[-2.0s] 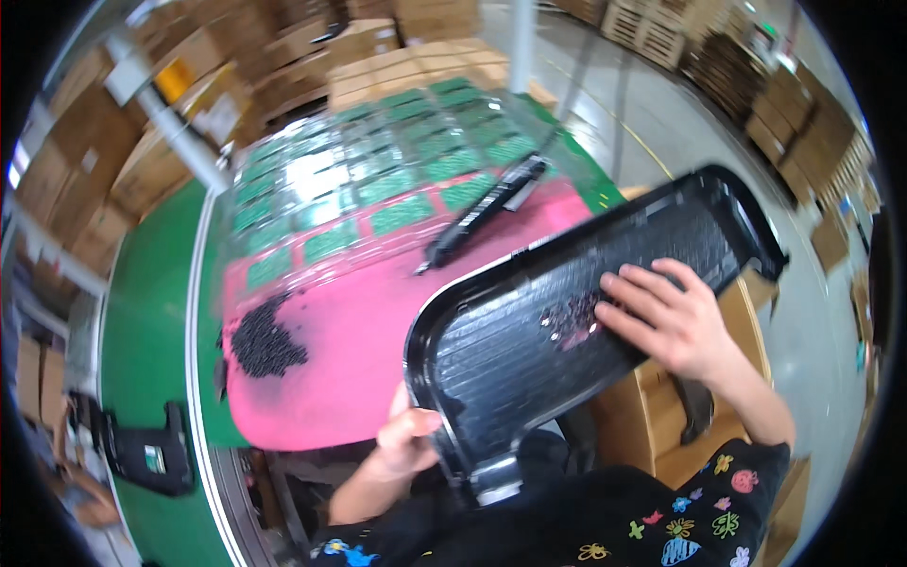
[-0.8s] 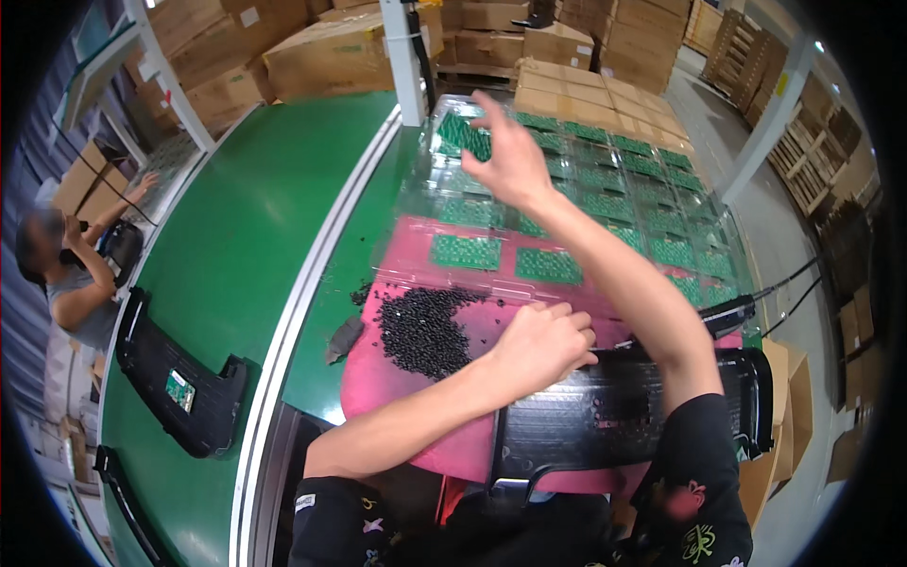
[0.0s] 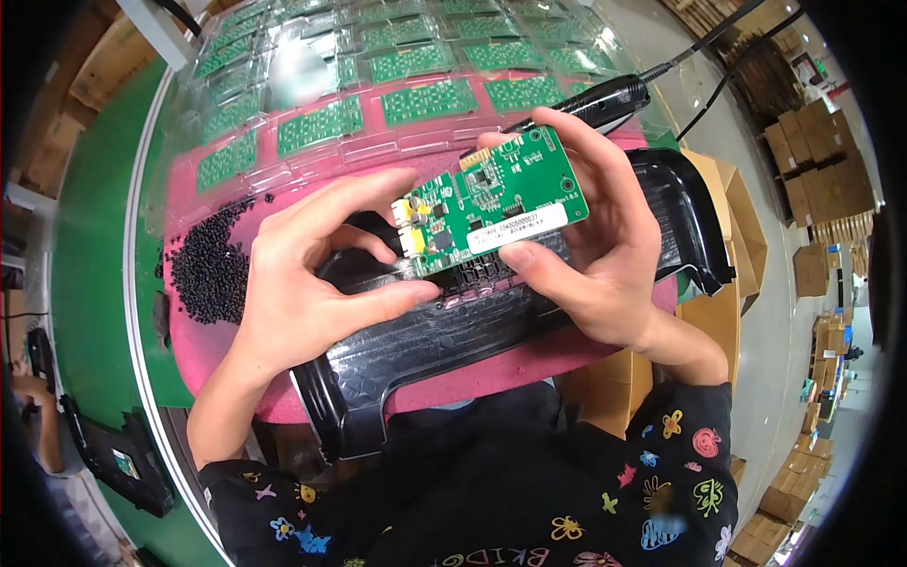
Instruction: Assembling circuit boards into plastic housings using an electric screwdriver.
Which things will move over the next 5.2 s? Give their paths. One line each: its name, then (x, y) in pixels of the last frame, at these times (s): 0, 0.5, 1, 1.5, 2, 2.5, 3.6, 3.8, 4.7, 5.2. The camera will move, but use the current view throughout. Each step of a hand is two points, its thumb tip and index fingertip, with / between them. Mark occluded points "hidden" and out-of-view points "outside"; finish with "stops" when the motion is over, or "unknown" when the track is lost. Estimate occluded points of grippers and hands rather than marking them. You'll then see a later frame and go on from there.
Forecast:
black plastic housing: (489, 301) (489, 301) (489, 301) (489, 301) (465, 278) (472, 284) stops
green circuit board: (489, 201) (466, 267) (470, 267) (470, 271) (460, 272) stops
black electric screwdriver: (588, 111) (588, 111) (588, 111) (588, 111) (588, 111) (522, 89) (598, 170) (612, 196) (649, 177) (633, 160)
left hand: (423, 283)/(406, 169) (408, 323)/(418, 248) (417, 326)/(420, 255) (427, 320)/(427, 254) (248, 188)/(231, 191) (270, 198)/(266, 201) (402, 263)/(395, 246) (405, 272)/(403, 252) (400, 275)/(386, 256) (412, 322)/(410, 301)
right hand: (506, 254)/(536, 104) (529, 289)/(513, 218) unknown

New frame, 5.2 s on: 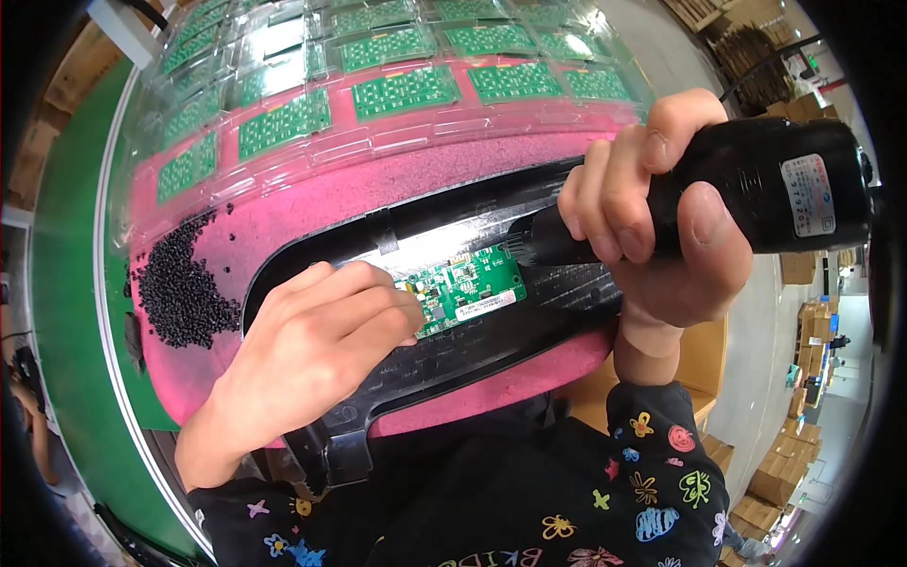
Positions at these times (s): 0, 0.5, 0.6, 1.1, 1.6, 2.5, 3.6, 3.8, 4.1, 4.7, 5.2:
black electric screwdriver: (687, 206) (681, 178) (681, 174) (682, 192) (621, 301) (614, 196) (517, 113) (337, 140) (477, 85) (483, 99) (720, 166)
left hand: (399, 347)/(397, 329) (403, 334)/(399, 319) (401, 335)/(394, 320) (399, 330)/(391, 315) (410, 334)/(405, 312) (389, 280)/(371, 264) (383, 287)/(376, 268) (356, 296)/(350, 276) (369, 273)/(364, 266) (364, 282)/(365, 258) (393, 260)/(392, 254)
right hand: (709, 199)/(656, 138) (635, 153)/(601, 120) (622, 169)/(587, 127) (665, 209)/(609, 131) (780, 342)/(750, 242) (686, 296)/(591, 9) (398, 303)/(390, 136) (376, 280)/(404, 87) (591, 275)/(526, 19) (626, 280)/(525, 17) (751, 175)/(670, 110)

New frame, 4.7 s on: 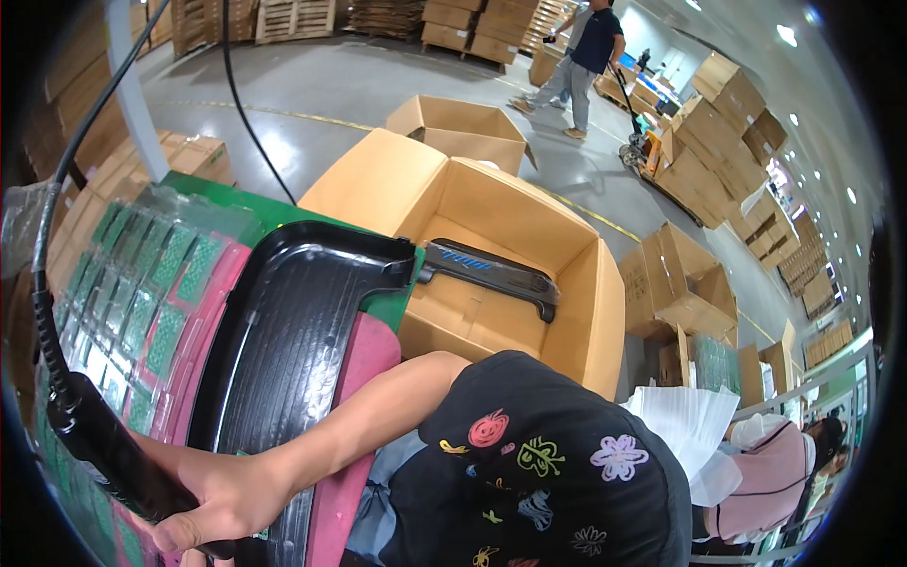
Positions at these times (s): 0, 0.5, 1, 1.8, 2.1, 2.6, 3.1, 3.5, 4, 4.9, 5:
black plastic housing: (276, 404) (276, 404) (276, 404) (276, 404) (276, 404) (276, 404) (285, 422) (274, 452) stops
black electric screwdriver: (125, 461) (220, 296) (200, 349) (221, 488) (228, 515) (226, 453) (197, 550) (143, 383) (128, 347) stops
left hand: (224, 548)/(215, 534) (214, 531)/(211, 528) (241, 548)/(229, 546) (252, 560)/(237, 559) (254, 565)/(241, 560) outside/(140, 555) (196, 549)/(165, 533) (197, 541)/(176, 526) stops
right hand: (162, 547)/(85, 424) (136, 395)/(124, 391) (163, 516)/(150, 469) outside/(134, 556) outside outside/(170, 563) outside (102, 408)/(111, 395) (688, 558)/outside outside outside

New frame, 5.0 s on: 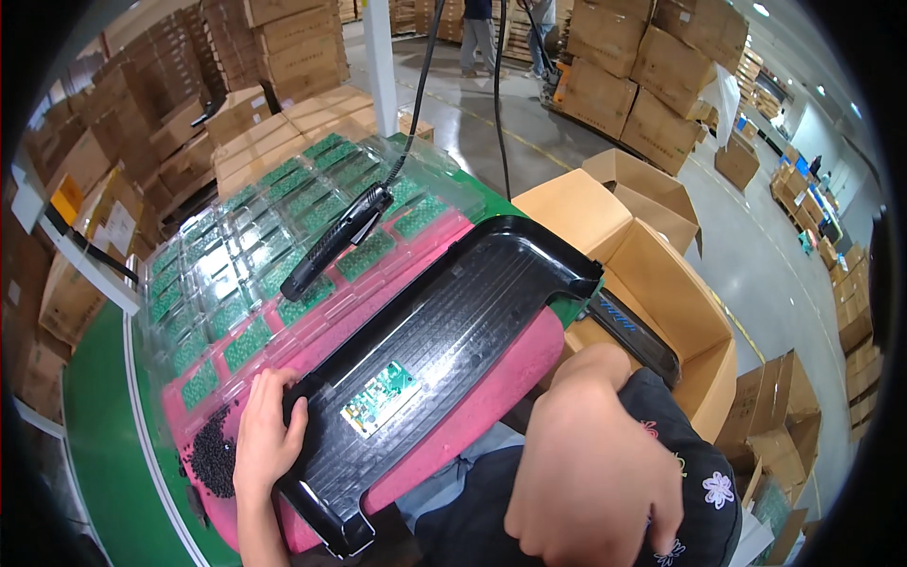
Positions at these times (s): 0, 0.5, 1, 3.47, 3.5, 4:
black plastic housing: (397, 386) (394, 385) (393, 384) (87, 510) hidden outside
green circuit board: (380, 398) (380, 398) (380, 398) (81, 510) hidden hidden
right hand: (684, 552)/outside (684, 554)/(653, 562) (690, 554)/(666, 559) (614, 370)/(612, 376) (619, 368)/(617, 374) (657, 342)/(649, 345)

